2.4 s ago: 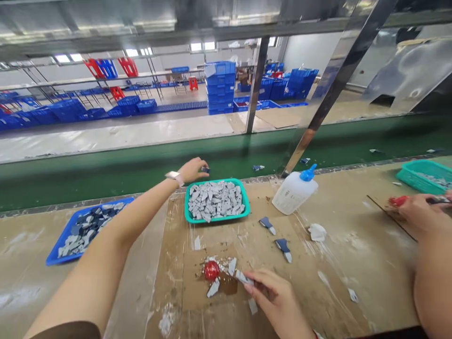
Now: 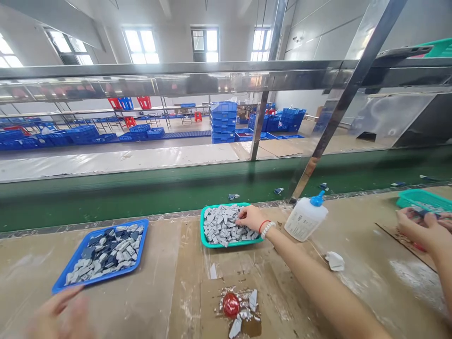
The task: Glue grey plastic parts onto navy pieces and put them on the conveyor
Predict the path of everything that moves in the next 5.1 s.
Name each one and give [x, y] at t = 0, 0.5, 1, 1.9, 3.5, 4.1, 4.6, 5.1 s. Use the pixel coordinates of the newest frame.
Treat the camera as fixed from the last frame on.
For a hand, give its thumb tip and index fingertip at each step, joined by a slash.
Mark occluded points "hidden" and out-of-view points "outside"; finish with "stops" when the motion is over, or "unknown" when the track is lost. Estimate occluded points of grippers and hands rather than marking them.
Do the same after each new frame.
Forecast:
navy piece with grey tip: [233, 197] [212, 202] [187, 207] outside hidden hidden hidden hidden
small grey plastic part: hidden [268, 270] [261, 318] outside hidden hidden hidden hidden
navy piece with grey tip: [278, 191] [278, 191] [278, 191] [278, 191] [278, 191] [229, 194] [179, 279] outside
small grey plastic part: hidden hidden hidden hidden hidden [276, 291] [258, 322] [265, 327]
right hand: [235, 217]/[241, 220] [274, 274]/[265, 269] [274, 337]/[260, 327] outside [246, 217]/[249, 221] [285, 298]/[276, 294] [272, 332]/[262, 329] [275, 329]/[263, 327]

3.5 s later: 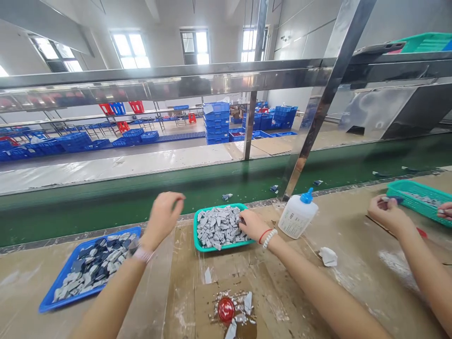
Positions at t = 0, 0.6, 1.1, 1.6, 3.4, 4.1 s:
navy piece with grey tip: [227, 197] [223, 196] [162, 287] outside hidden hidden
small grey plastic part: hidden [269, 293] [252, 327] [258, 332] hidden hidden
navy piece with grey tip: [275, 188] [275, 188] [275, 188] [275, 188] [275, 188] [226, 192]
left hand: [189, 202]/[188, 196] [223, 200]/[222, 195] [173, 281]/[169, 277] outside unknown
right hand: [239, 219]/[242, 223] [278, 300]/[269, 297] [266, 336]/[256, 334] [268, 333]/[257, 331] [239, 236]/[236, 235] [295, 266]/[286, 260]

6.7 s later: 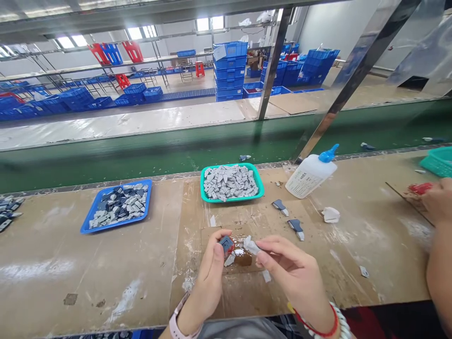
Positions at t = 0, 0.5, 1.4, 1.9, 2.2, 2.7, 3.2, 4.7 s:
navy piece with grey tip: [226, 244] [228, 256] [297, 226] [331, 180] stops
small grey plastic part: [251, 246] [237, 254] hidden hidden hidden hidden hidden hidden
navy piece with grey tip: [244, 158] [244, 158] [244, 158] [244, 158] [244, 158] [205, 154] [180, 152] [223, 255]
small grey plastic part: hidden hidden hidden hidden hidden hidden [258, 216] [233, 255]
left hand: [221, 246]/[232, 238] [240, 266]/[238, 244] [319, 236]/[321, 236] [370, 213]/[357, 209] [233, 150]/[229, 151] [207, 162]/[208, 158] [182, 151]/[188, 156] [234, 262]/[237, 250]
right hand: [260, 257]/[254, 249] [249, 263]/[239, 257] [327, 301]/[326, 291] unknown

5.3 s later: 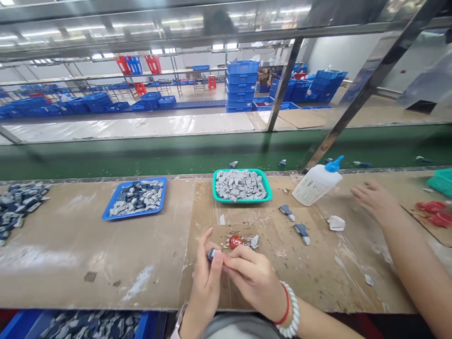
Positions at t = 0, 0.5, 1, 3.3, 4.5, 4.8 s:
navy piece with grey tip: [212, 254] [221, 285] [233, 276] hidden hidden hidden
small grey plastic part: [240, 260] [233, 281] hidden hidden hidden hidden
navy piece with grey tip: [234, 164] [234, 164] [234, 164] [184, 169] [246, 243] [229, 251]
small grey plastic part: hidden hidden hidden [256, 242] [254, 240] [240, 251]
left hand: [216, 253]/[213, 234] [234, 279]/[218, 249] [238, 276]/[238, 255] [190, 167]/[190, 170] [258, 248]/[259, 241] [231, 243]/[237, 253]
right hand: [232, 267]/[218, 271] [252, 294]/[236, 296] [255, 293]/[235, 290] [263, 245]/[257, 243] [264, 249]/[256, 243] [250, 272]/[236, 261]

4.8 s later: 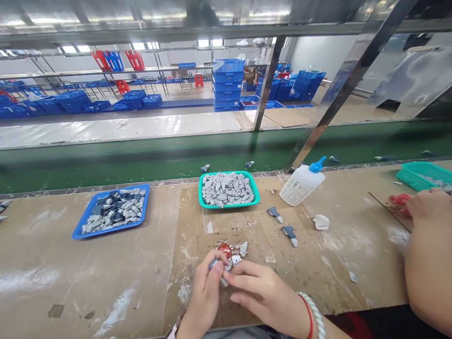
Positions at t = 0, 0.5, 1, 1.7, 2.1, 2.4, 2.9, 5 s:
navy piece with grey tip: [205, 169] [205, 169] [205, 169] [178, 163] [172, 229] [172, 265] [208, 254] hidden
small grey plastic part: hidden hidden hidden [253, 241] [245, 262] [238, 262] [245, 256] hidden
navy piece with grey tip: [249, 164] [249, 164] [249, 164] [249, 164] [249, 164] [249, 164] [249, 164] [176, 167]
right hand: [237, 294]/[222, 282] [232, 188]/[234, 187] [236, 190]/[233, 192] [260, 242]/[252, 238] [254, 272]/[244, 271] [248, 270]/[239, 272] [250, 258]/[246, 257] [221, 190]/[228, 192]

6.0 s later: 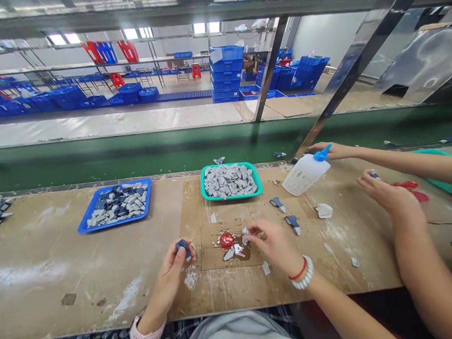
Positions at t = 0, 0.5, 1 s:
navy piece with grey tip: [184, 249] [204, 254] [208, 248]
small grey plastic part: [246, 233] [244, 253] [252, 246]
left hand: [183, 249]/[190, 244] [203, 249]/[210, 243] [215, 250]/[218, 252]
right hand: [250, 235]/[248, 232] [253, 259]/[245, 258] [258, 247]/[250, 248]

